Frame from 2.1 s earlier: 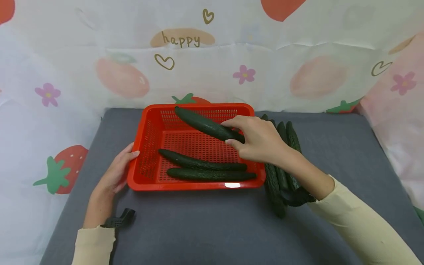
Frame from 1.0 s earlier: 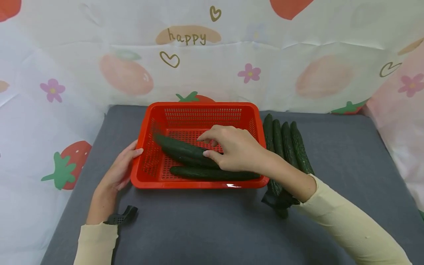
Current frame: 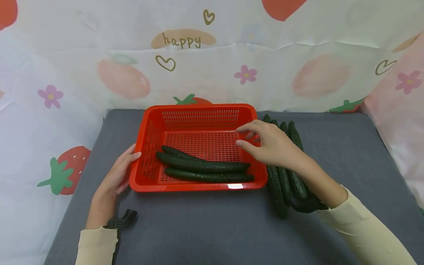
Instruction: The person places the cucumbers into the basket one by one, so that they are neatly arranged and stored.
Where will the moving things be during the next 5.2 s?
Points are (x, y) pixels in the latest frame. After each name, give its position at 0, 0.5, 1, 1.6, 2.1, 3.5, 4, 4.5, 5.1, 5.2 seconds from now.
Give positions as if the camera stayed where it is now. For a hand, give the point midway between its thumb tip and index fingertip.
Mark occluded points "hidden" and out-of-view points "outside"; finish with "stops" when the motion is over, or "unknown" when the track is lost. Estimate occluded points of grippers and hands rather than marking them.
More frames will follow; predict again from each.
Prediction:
bumpy dark green cucumber: (299, 149) (299, 149) (299, 149) (299, 149) (299, 149) (299, 149) (299, 149) (310, 162) stops
right hand: (233, 139) (250, 136) (264, 138) (280, 141) (291, 145) (290, 151) (291, 151) (291, 150) (292, 155) (292, 156)

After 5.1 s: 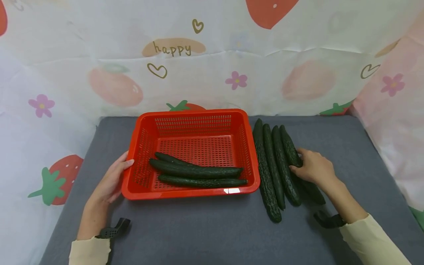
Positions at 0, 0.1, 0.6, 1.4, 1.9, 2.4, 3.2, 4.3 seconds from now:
bumpy dark green cucumber: (297, 164) (298, 164) (300, 164) (302, 154) (290, 147) (279, 140) (252, 135) (212, 134)
right hand: (285, 157) (285, 158) (287, 157) (289, 150) (280, 145) (271, 141) (248, 138) (213, 138)

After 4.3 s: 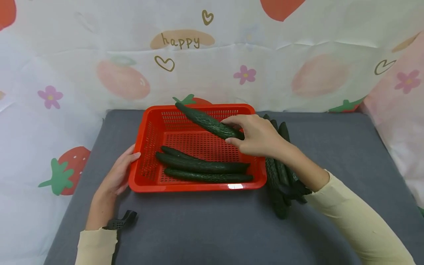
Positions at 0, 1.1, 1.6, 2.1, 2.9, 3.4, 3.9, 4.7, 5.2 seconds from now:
bumpy dark green cucumber: (219, 130) (199, 132) (204, 150) stops
right hand: (220, 133) (200, 135) (204, 128) (213, 133) (232, 133) (254, 134) (269, 141) (278, 151) (278, 157)

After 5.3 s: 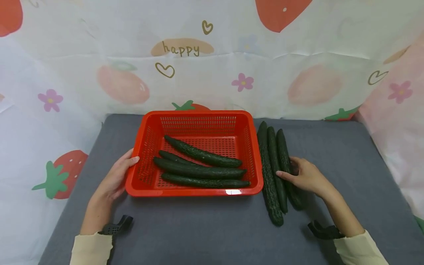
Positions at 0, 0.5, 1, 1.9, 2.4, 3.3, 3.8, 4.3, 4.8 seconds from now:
dark green cucumber: (287, 169) (287, 168) (287, 170) (296, 171) (297, 170) (297, 170) (298, 169) (296, 168) (299, 171)
right hand: (275, 163) (276, 163) (278, 164) (285, 166) (288, 168) stops

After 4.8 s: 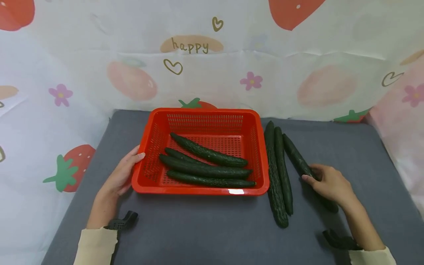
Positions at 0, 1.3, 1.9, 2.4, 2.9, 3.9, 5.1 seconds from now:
dark green cucumber: (307, 174) (298, 162) (285, 155) (277, 149) (262, 144) (232, 137) (207, 132)
right hand: (295, 169) (289, 161) (278, 156) (273, 151) (261, 149) (237, 143) (214, 135)

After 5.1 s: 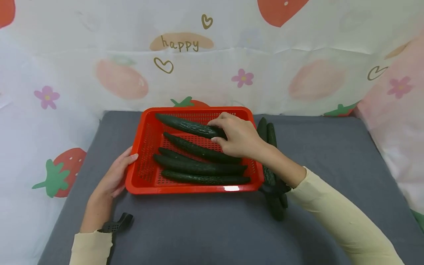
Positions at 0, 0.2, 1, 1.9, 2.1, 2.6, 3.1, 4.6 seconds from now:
right hand: (207, 134) (205, 132) (220, 126) (241, 128) (246, 130) (257, 134) (262, 140) (269, 155)

